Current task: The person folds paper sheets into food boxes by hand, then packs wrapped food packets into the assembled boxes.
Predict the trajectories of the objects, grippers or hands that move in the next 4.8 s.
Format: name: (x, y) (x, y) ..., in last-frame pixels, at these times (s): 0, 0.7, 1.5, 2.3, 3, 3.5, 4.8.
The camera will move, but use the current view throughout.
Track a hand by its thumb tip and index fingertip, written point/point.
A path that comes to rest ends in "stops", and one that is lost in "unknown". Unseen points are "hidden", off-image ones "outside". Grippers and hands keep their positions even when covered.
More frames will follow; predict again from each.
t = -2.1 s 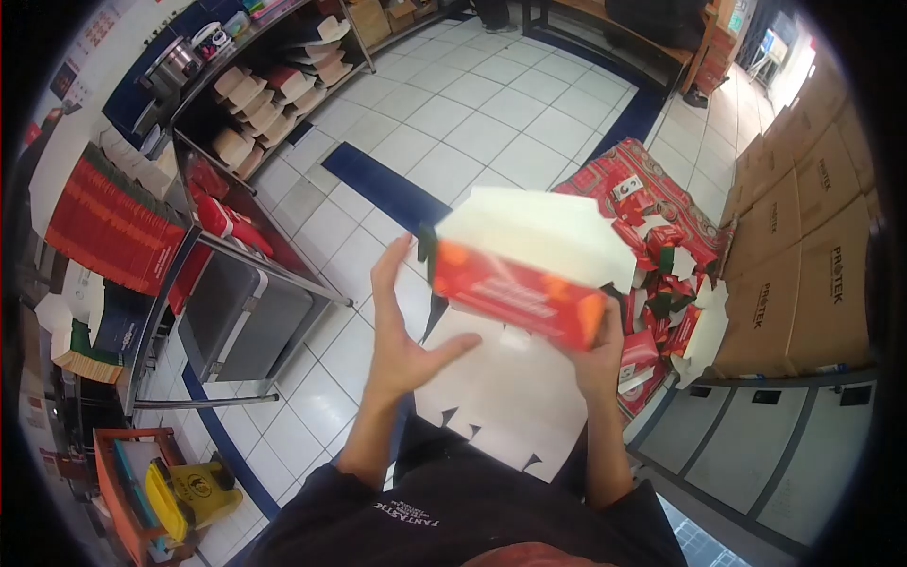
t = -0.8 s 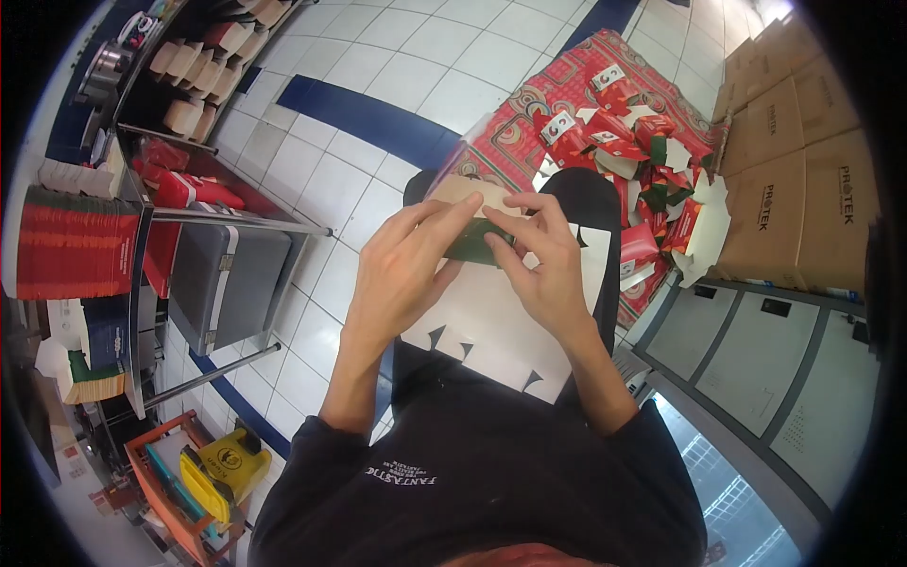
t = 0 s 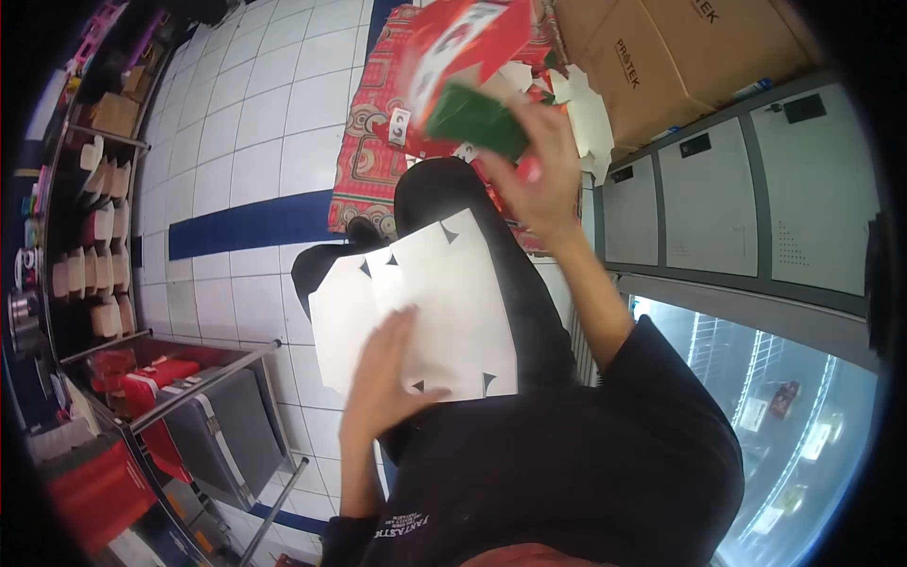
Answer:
red and green paper food box: (465, 78) (517, 67) stops
red and green paper food box: (422, 309) (415, 311) (368, 352) (334, 324) (317, 340) (222, 393) (254, 365)
left hand: (438, 386)/(415, 311) (428, 378)/(428, 371) (343, 395)/(348, 397) (349, 365)/(347, 358) (357, 370)/(359, 346) (305, 398)/(246, 406) (342, 346)/(314, 334)
right hand: (481, 155)/(510, 102) (488, 191)/(485, 175) (468, 332)/(420, 266) (415, 345)/(409, 341) (389, 347)/(384, 336) (352, 405)/(309, 347) (362, 349)/(334, 325)

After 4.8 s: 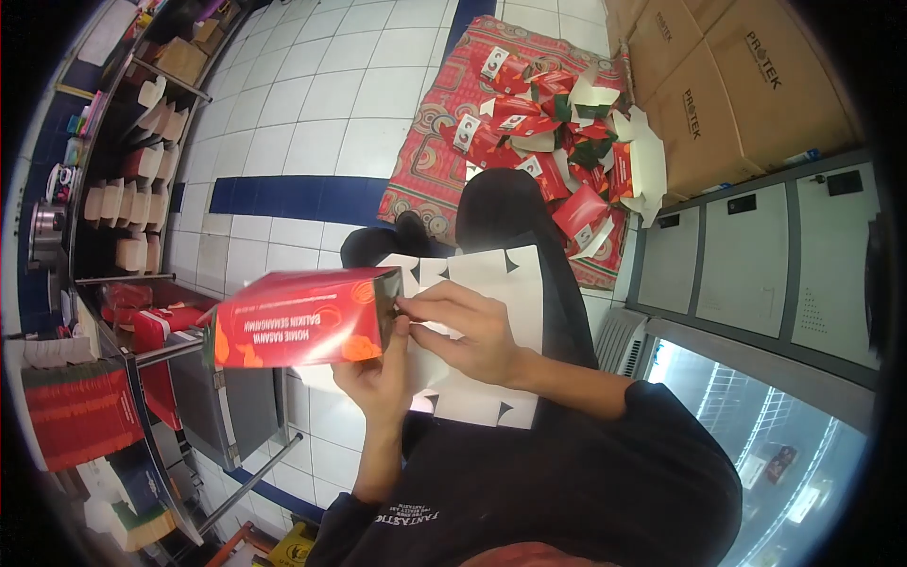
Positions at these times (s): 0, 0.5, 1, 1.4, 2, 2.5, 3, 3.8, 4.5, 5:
red and green paper food box: (305, 320) (325, 298) (322, 277) (329, 251) (362, 315) (345, 338) (329, 314) (391, 311) (402, 309) (671, 91)
left hand: (400, 321)/(375, 303) (396, 317)/(369, 292) (431, 362)/(314, 288) (407, 329)/(418, 307) (357, 309)/(312, 286) (356, 295)/(330, 269) (392, 311)/(345, 275) (378, 316)/(372, 277) (369, 308)/(348, 268) (493, 408)/(479, 326)
right hand: (419, 327)/(401, 297) (419, 322)/(409, 304) (416, 328)/(413, 252) (424, 370)/(418, 256) (434, 286)/(437, 259) (440, 303)/(414, 287) (418, 314)/(396, 287) (417, 313)/(402, 286) (438, 344)/(414, 302) (636, 143)/(681, 134)

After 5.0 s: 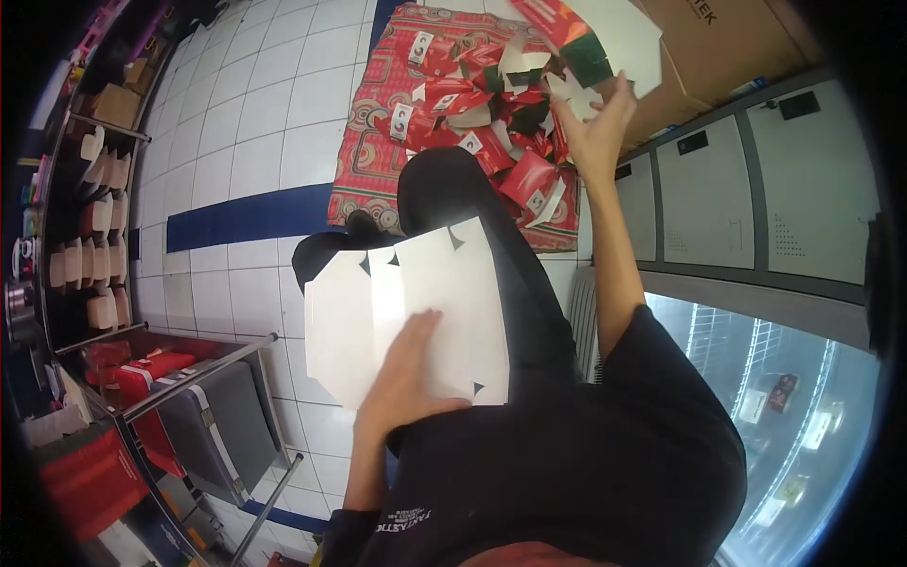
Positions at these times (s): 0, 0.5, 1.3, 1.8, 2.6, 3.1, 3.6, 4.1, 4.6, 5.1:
red and green paper food box: (595, 38) (552, 63) stops
red and green paper food box: (411, 305) (411, 305) (415, 313) (415, 330) (411, 319) (357, 315) (363, 313) (331, 318) (324, 323) (230, 349)
left hand: (465, 392)/(433, 312) (467, 410)/(459, 338) (454, 391)/(455, 381) (432, 390)/(430, 390) (411, 387)/(408, 387) (333, 385)/(335, 365) (406, 354)/(396, 347) (375, 350)/(377, 328) (374, 350)/(376, 323) (332, 379)/(272, 376)
right hand: (564, 95)/(611, 78) (472, 172)/(477, 160) (542, 126)/(550, 174) (565, 128)/(582, 190) (567, 128)/(589, 189) (441, 281)/(448, 267) (426, 309)/(402, 296) (420, 333)/(409, 330) (406, 329)/(396, 322) (358, 371)/(329, 307)

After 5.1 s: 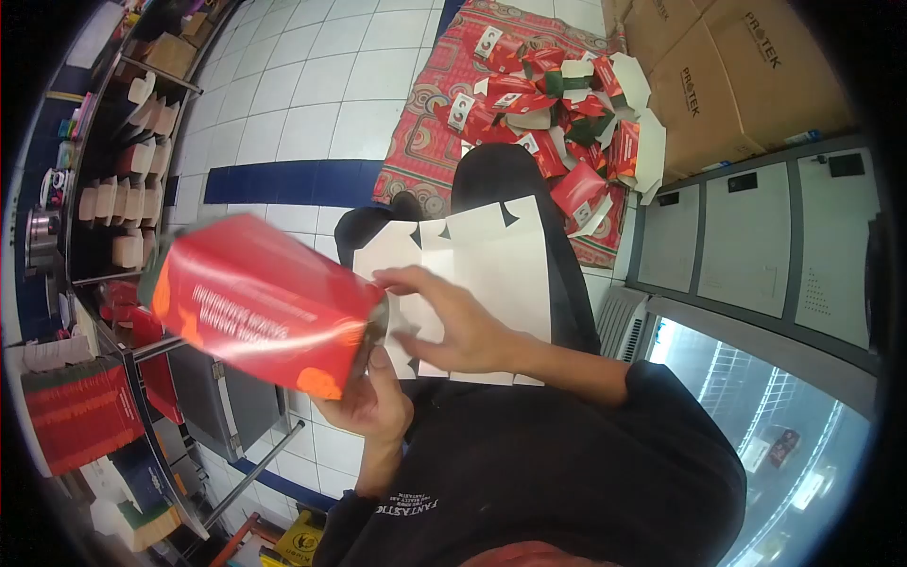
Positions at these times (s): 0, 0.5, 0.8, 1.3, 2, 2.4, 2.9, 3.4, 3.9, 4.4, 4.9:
red and green paper food box: (266, 305) (297, 320) (315, 323) (331, 275) (341, 311) (341, 312) (342, 323) (324, 286) (392, 274) (398, 268) (402, 246)
left hand: (370, 352)/(308, 338) (365, 299)/(326, 289) (397, 295)/(363, 278) (417, 317)/(357, 279) (399, 378)/(357, 289) (374, 286)/(326, 276) (382, 288)/(347, 267) (385, 306)/(348, 273) (395, 310)/(402, 286) (384, 305)/(386, 299) (383, 311)/(379, 302)
right hand: (396, 348)/(381, 279) (415, 309)/(396, 297) (421, 300)/(409, 284) (421, 306)/(410, 234) (429, 303)/(398, 292) (420, 295)/(415, 263) (431, 290)/(404, 271) (425, 300)/(394, 268) (431, 270)/(413, 258) (425, 298)/(411, 277) (425, 273)/(424, 242)

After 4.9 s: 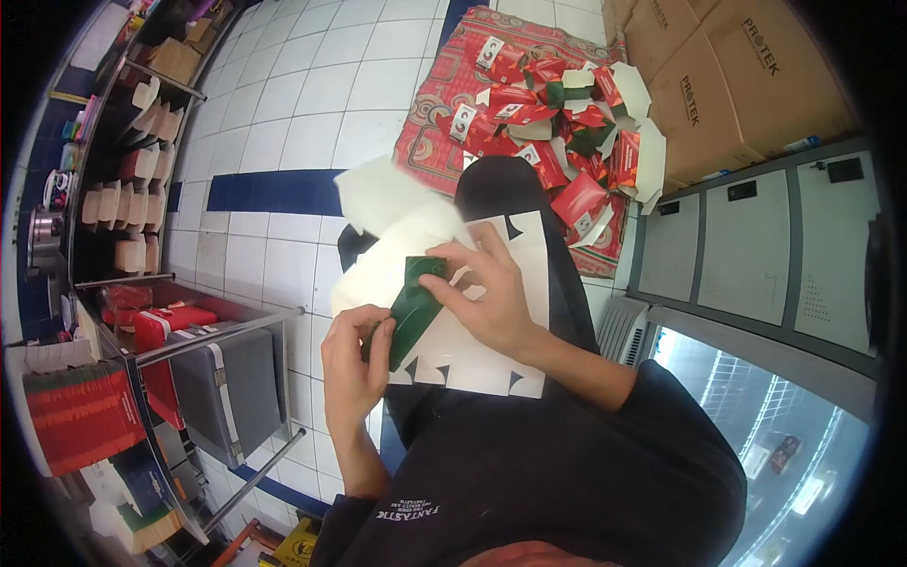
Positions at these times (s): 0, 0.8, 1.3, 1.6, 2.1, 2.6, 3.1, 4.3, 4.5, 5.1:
red and green paper food box: (404, 262) (419, 216) (632, 96) stops
red and green paper food box: (468, 354) (468, 354) (468, 354) (469, 291) (455, 311) (368, 288) (426, 288) (359, 260) (300, 289) (251, 383)
left hand: (385, 323)/(381, 314) (412, 339)/(347, 345) (490, 384)/(500, 342) (484, 367)/(484, 362) (449, 338)/(445, 336) (319, 327)/(314, 319) (406, 341)/(404, 333) (357, 323)/(342, 312) (370, 334)/(338, 329) (376, 301)/(357, 287)
right hand: (426, 286)/(426, 256) (454, 279)/(467, 215) (557, 179)/(591, 144) (523, 210)/(525, 183) (489, 274)/(487, 225) (504, 326)/(467, 222) (482, 297)/(482, 288) (419, 332)/(421, 256) (416, 319)/(406, 283) (411, 318)/(392, 296)

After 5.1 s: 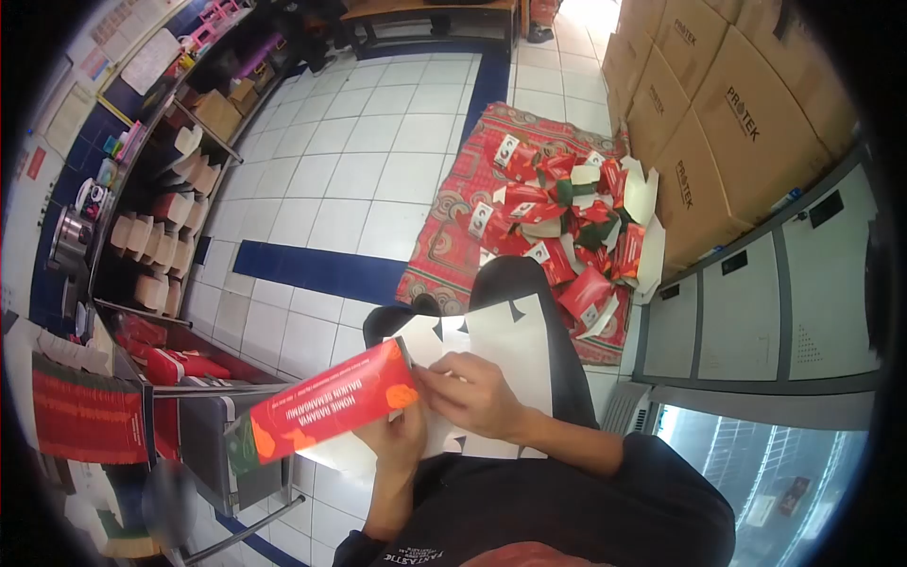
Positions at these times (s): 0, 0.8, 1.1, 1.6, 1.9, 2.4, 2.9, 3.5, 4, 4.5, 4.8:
red and green paper food box: (326, 407) (354, 372) (407, 352) (382, 422) (365, 382) (377, 387) (406, 338) (423, 363) (425, 363) (443, 313) (594, 166)
left hand: (405, 374)/(391, 360) (401, 382)/(341, 356) (446, 393)/(446, 372) (411, 376)/(388, 359) (408, 364)/(385, 347) (412, 365)/(398, 346) (432, 385)/(428, 356) (427, 383)/(436, 368) (415, 373)/(414, 356) (386, 360)/(360, 332) (449, 407)/(419, 361)
right hand: (432, 391)/(419, 370) (444, 410)/(430, 336) (455, 363)/(458, 312) (448, 358)/(457, 333) (447, 371)/(430, 355) (447, 378)/(433, 357) (465, 344)/(455, 319) (452, 384)/(439, 361) (445, 386)/(437, 365) (469, 362)/(473, 312) (577, 242)/(606, 215)

